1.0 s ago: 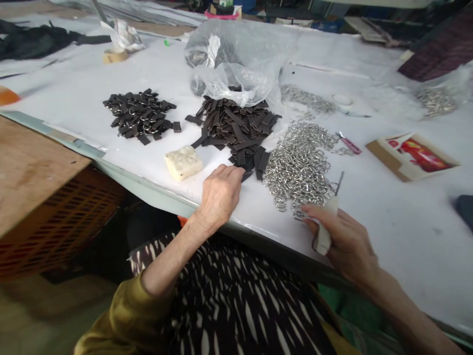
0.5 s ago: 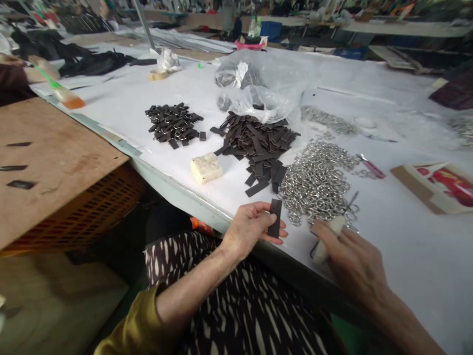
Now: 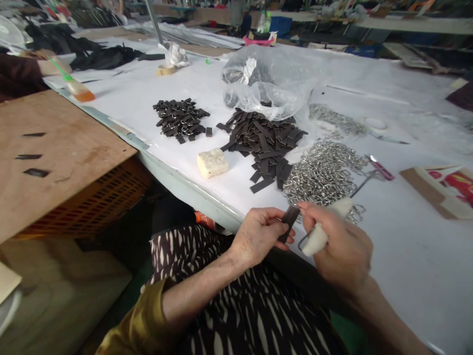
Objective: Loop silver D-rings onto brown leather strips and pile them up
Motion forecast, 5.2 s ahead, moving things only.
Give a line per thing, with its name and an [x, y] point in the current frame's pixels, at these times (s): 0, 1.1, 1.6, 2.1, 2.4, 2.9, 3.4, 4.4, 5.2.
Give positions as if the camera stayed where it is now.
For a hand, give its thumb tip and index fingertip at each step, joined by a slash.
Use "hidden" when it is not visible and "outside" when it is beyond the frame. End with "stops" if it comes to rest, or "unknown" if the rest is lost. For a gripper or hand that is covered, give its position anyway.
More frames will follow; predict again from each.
white-handled pointed tool: [327, 226] [303, 227] [325, 235] [313, 229] [311, 218] [296, 213] [292, 207] [276, 197] [268, 182]
brown leather strip: [288, 223] [281, 200] [308, 208] [290, 207] [273, 202] [266, 202] [262, 201] [247, 193] [234, 176]
silver D-ring: [297, 207] [281, 202] [309, 211] [284, 209] [272, 208] hidden hidden hidden [233, 180]
left hand: [292, 228]/[300, 225] [285, 211]/[273, 197] unknown
right hand: [304, 221]/[300, 209] [290, 222]/[289, 233] [319, 241]/[300, 221] [300, 229]/[292, 232] [284, 209]/[290, 204] [273, 205]/[280, 199] [267, 201]/[276, 198] [253, 193]/[261, 190] [247, 177]/[255, 172]

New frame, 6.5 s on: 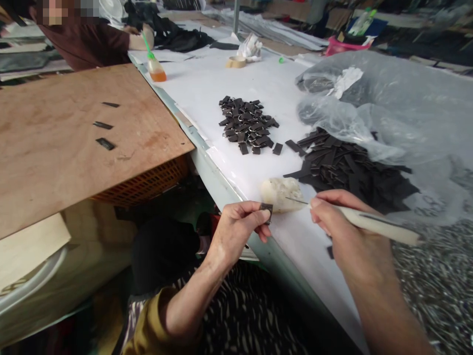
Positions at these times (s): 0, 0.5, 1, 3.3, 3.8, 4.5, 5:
white-handled pointed tool: [358, 219] [353, 219] [350, 218] [390, 244] [341, 264] [426, 294] [359, 282]
brown leather strip: [266, 212] [269, 211] [271, 212] [280, 216] [290, 218] [258, 200] [273, 167]
left hand: [270, 212]/[271, 226] [271, 210]/[272, 223] [274, 211]/[274, 224] [282, 222]/[283, 232] [295, 230]/[293, 231] [274, 205]/[270, 205] [323, 187]/[322, 177]
right hand: [312, 200]/[312, 205] [306, 201]/[307, 206] [311, 199]/[310, 202] [346, 241]/[348, 226] [301, 234]/[303, 227] [384, 266]/[394, 269] [366, 270]/[341, 257]

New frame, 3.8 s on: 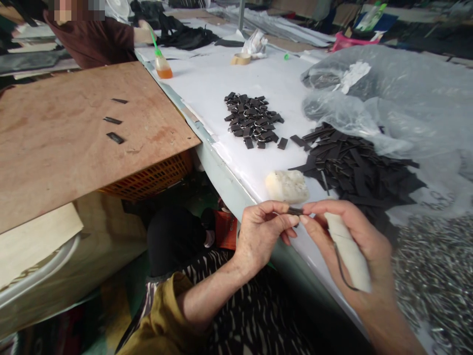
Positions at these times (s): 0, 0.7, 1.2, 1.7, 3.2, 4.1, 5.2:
white-handled pointed tool: [346, 247] [430, 279] [363, 271] [441, 284] [429, 320] hidden [457, 280]
brown leather strip: [295, 211] [261, 193] [276, 161] [291, 129] stops
brown leather strip: [346, 240] [346, 240] [341, 240] [361, 246] [349, 257] [360, 264] [354, 241]
left hand: [300, 217]/[299, 217] [281, 193]/[276, 193] [330, 173]/[329, 164] [355, 244]/[353, 233] [370, 266]/[364, 260] [366, 269]/[377, 273] [341, 245]/[361, 252]
right hand: [306, 220]/[309, 214] [389, 253]/[398, 256] [370, 259]/[346, 248] [380, 246]/[392, 248] [432, 302]/[421, 294] unknown

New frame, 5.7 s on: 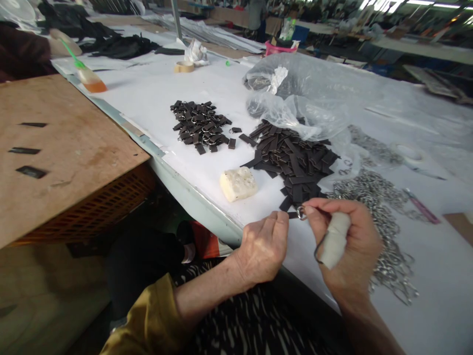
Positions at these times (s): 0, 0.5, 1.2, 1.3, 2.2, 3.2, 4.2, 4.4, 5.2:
white-handled pointed tool: [335, 238] [347, 223] [312, 267] [305, 262] [316, 232] [316, 224] [309, 228] [307, 230] [307, 210]
brown leather strip: [292, 215] [291, 215] [281, 214] [279, 213] [283, 210] [279, 209] [275, 207] [274, 207] [260, 210]
silver D-ring: [302, 212] [299, 211] [279, 213] [278, 213] hidden hidden hidden hidden hidden
left hand: [280, 235]/[289, 211] [283, 224]/[294, 218] [284, 218]/[286, 211] [282, 217]/[283, 209] [291, 217]/[292, 218] [290, 216]/[294, 219] [285, 210]/[285, 216] [283, 210]/[284, 217] [266, 206]/[267, 212]
right hand: [311, 209]/[323, 208] [311, 206]/[318, 206] [299, 239]/[291, 238] [297, 239]/[287, 239] [288, 215]/[298, 212] [284, 212]/[295, 210] [282, 210]/[291, 212] [282, 210]/[289, 212] unknown

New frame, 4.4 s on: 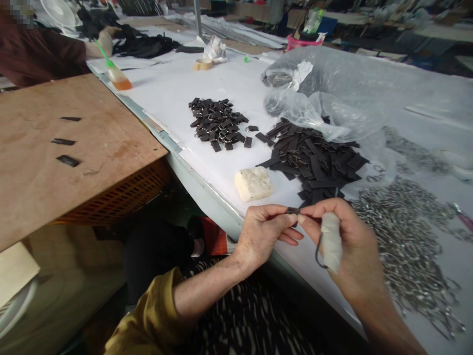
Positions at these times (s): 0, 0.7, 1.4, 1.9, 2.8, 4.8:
white-handled pointed tool: [331, 240] [332, 218] [333, 194] [304, 184] hidden hidden
brown leather strip: [293, 211] [277, 214] [259, 211] [257, 207] [248, 201] [254, 207]
left hand: [304, 215]/[304, 223] [284, 210]/[285, 216] [264, 208]/[263, 218] [260, 204]/[263, 213] [250, 197]/[252, 206] [255, 203]/[257, 211]

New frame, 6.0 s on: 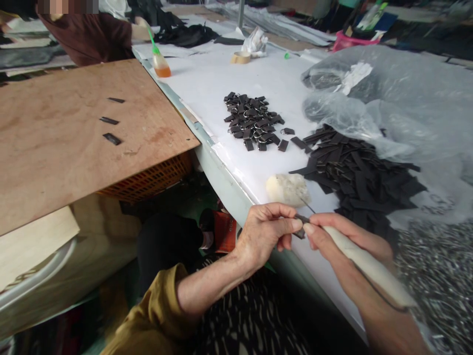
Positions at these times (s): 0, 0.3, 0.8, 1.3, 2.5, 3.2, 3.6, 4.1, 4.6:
white-handled pointed tool: [361, 259] [363, 258] [446, 288] [427, 266] outside [404, 305] [400, 300] outside outside
brown leather strip: [300, 226] [304, 222] [302, 221] hidden [264, 149] stops
brown leather strip: hidden hidden hidden [387, 242] [341, 252] [361, 278] [357, 279] [358, 278] [354, 262]
silver D-ring: hidden hidden hidden hidden [396, 268] hidden hidden [392, 268] [375, 267]
left hand: [305, 221]/[301, 224] [309, 224]/[306, 222] [311, 224]/[305, 219] [279, 157]/[267, 133] [352, 251]/[349, 257] [375, 283]/[370, 281] [374, 283]/[369, 283] [365, 282]/[375, 294] [342, 272]/[357, 276]
right hand: [309, 226]/[307, 229] [312, 225]/[311, 227] [370, 238]/[369, 238] [400, 246]/[408, 251] [411, 276]/[430, 289] [408, 285]/[389, 273] [396, 279]/[384, 272] [417, 275]/[430, 281] [396, 271]/[406, 279]

